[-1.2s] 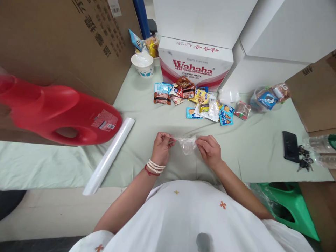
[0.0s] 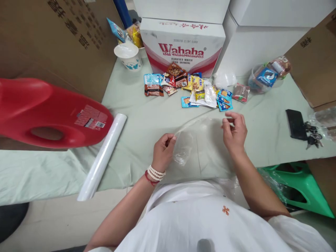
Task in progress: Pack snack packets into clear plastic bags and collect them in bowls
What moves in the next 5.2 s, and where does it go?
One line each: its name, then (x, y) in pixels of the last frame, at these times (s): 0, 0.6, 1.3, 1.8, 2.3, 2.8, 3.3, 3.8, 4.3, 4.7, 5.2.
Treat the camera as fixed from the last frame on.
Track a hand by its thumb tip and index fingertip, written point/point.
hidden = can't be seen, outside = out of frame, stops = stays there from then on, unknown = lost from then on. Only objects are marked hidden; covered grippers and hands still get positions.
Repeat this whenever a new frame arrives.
clear plastic wrap sheet: (192, 139) (181, 143) (190, 144) (189, 144) (193, 143) (178, 136) (195, 132) (192, 133) (196, 136) (195, 137) (194, 139)
long yellow snack packet: (200, 95) (200, 95) (200, 95) (200, 95) (200, 95) (200, 95) (200, 95) (200, 95) (200, 95) (200, 95) (198, 87)
silvery clear snack packet: (210, 93) (210, 93) (210, 93) (210, 93) (210, 93) (210, 93) (210, 93) (210, 93) (209, 90) (211, 81) (211, 84)
left hand: (177, 137)/(178, 140) (162, 139)/(161, 138) (178, 130)/(174, 137) (176, 131)/(176, 136) (170, 135)/(175, 139) (156, 143)/(149, 130) (168, 141)/(173, 132) (177, 149)/(169, 128) (175, 151)/(170, 130) unknown
right hand: (224, 119)/(222, 115) (191, 132)/(191, 131) (203, 132)/(202, 133) (196, 135)/(199, 140) (217, 131)/(219, 123) (194, 119)/(193, 121) (224, 117)/(222, 116) (215, 155)/(210, 156) (208, 97)/(212, 88) (215, 84)/(215, 76) (202, 87)/(200, 83)

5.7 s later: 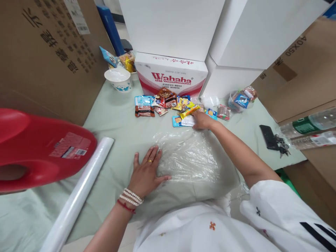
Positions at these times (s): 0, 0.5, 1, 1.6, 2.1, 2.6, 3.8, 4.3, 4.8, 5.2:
clear plastic wrap sheet: (188, 157) (189, 163) (183, 164) (184, 157) (183, 151) (180, 152) (191, 157) (189, 159) (181, 154) (180, 155)
white snack packet: (188, 121) (199, 138) (181, 161) (185, 160) (185, 160) (185, 159) (184, 156) (183, 157) (181, 154) (180, 155)
left hand: (168, 173)/(163, 151) (170, 182)/(161, 155) (166, 181)/(159, 157) (160, 184)/(162, 178) (143, 161)/(134, 155) (174, 162)/(180, 156) (185, 164)/(185, 156) (185, 171)/(185, 155) (177, 176)/(184, 167) (166, 167)/(164, 158)
right hand: (194, 127)/(191, 115) (205, 148)/(200, 135) (191, 174)/(185, 156) (205, 156)/(201, 157) (200, 138)/(198, 136) (185, 139)/(184, 140) (190, 170)/(185, 173) (207, 160)/(207, 161) (178, 162)/(178, 159) (182, 165)/(178, 160)

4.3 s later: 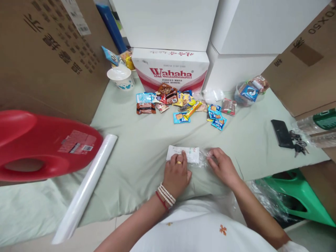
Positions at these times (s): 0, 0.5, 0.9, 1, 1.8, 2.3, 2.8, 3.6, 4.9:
clear plastic wrap sheet: (189, 156) (181, 151) (180, 153) (180, 151) (238, 133) (240, 125) (241, 118) stops
white snack packet: (184, 154) (181, 151) (180, 153) (180, 151) (238, 133) (240, 125) (241, 118) stops
clear plastic wrap sheet: hidden hidden hidden hidden hidden hidden (200, 94) (193, 151) (197, 145)
left hand: (185, 169)/(185, 153) (176, 173)/(184, 164) (164, 164)/(163, 155) (157, 159)/(154, 152) (164, 171)/(166, 162) unknown
right hand: (208, 158)/(208, 159) (177, 160)/(178, 157) (182, 162)/(178, 157) (186, 158)/(180, 155) (240, 134)/(239, 131) (235, 106)/(234, 103) (203, 95)/(201, 97) (203, 143)/(200, 147) (224, 137)/(225, 135)

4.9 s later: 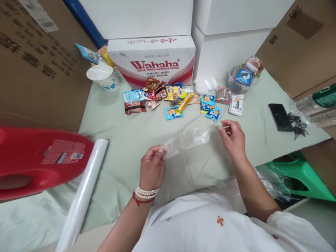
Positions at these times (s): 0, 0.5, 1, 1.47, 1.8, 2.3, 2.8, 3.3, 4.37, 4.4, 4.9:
clear plastic wrap sheet: (190, 139) (186, 142) (183, 149) (182, 141) (184, 143) (186, 140) (188, 141) (188, 143) (191, 147) (191, 147) (184, 154)
left hand: (163, 148)/(163, 150) (165, 156)/(163, 154) (170, 143)/(170, 151) (169, 148)/(174, 144) (167, 150)/(166, 148) (181, 147)/(181, 149) (182, 150)/(182, 154) (178, 152)/(178, 155) (176, 150)/(176, 153) (175, 149)/(176, 154) (178, 150)/(179, 156)
right hand: (219, 127)/(220, 125) (186, 147)/(188, 150) (190, 168)/(188, 169) (180, 166)/(178, 155) (183, 153)/(185, 154) (193, 151)/(190, 152) (208, 138)/(197, 147) (195, 143)/(195, 148) (195, 148)/(190, 148) (195, 149)/(190, 148) (188, 151)/(189, 140)

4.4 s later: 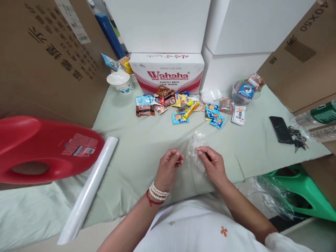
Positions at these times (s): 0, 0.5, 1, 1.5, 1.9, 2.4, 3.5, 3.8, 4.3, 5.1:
clear plastic wrap sheet: (195, 150) (189, 156) (182, 156) (172, 157) (176, 159) (179, 166) (179, 156) (179, 152) stops
left hand: (181, 151)/(181, 156) (183, 152)/(184, 159) (168, 151)/(175, 156) (159, 154)/(167, 157) (155, 156)/(161, 161) (171, 155)/(169, 153) (147, 146)/(151, 150) (147, 148)/(141, 142) (170, 159)/(168, 144) (164, 157)/(163, 143)
right hand: (199, 152)/(194, 151) (192, 153)/(194, 144) (191, 154)/(190, 153) (194, 146)/(195, 151) (186, 145)/(188, 148) (188, 150)/(190, 153) (203, 136)/(205, 140) (200, 134)/(202, 138) (192, 147)/(187, 141) (175, 108)/(176, 102)

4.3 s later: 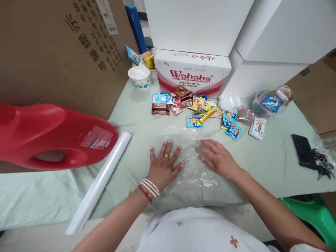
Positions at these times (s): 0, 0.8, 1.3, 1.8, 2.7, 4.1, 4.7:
clear plastic wrap sheet: (190, 157) (192, 157) (188, 157) (189, 159) hidden (188, 143) (187, 141)
brown snack packet: (182, 93) (182, 93) (181, 93) (185, 91) (189, 149) (191, 152) (192, 151)
right hand: (206, 157)/(201, 149) (191, 111)/(193, 105) (184, 96)/(185, 89) (185, 98)/(188, 89) (192, 157)/(192, 145) (213, 146)/(212, 147) (192, 133)/(191, 134)

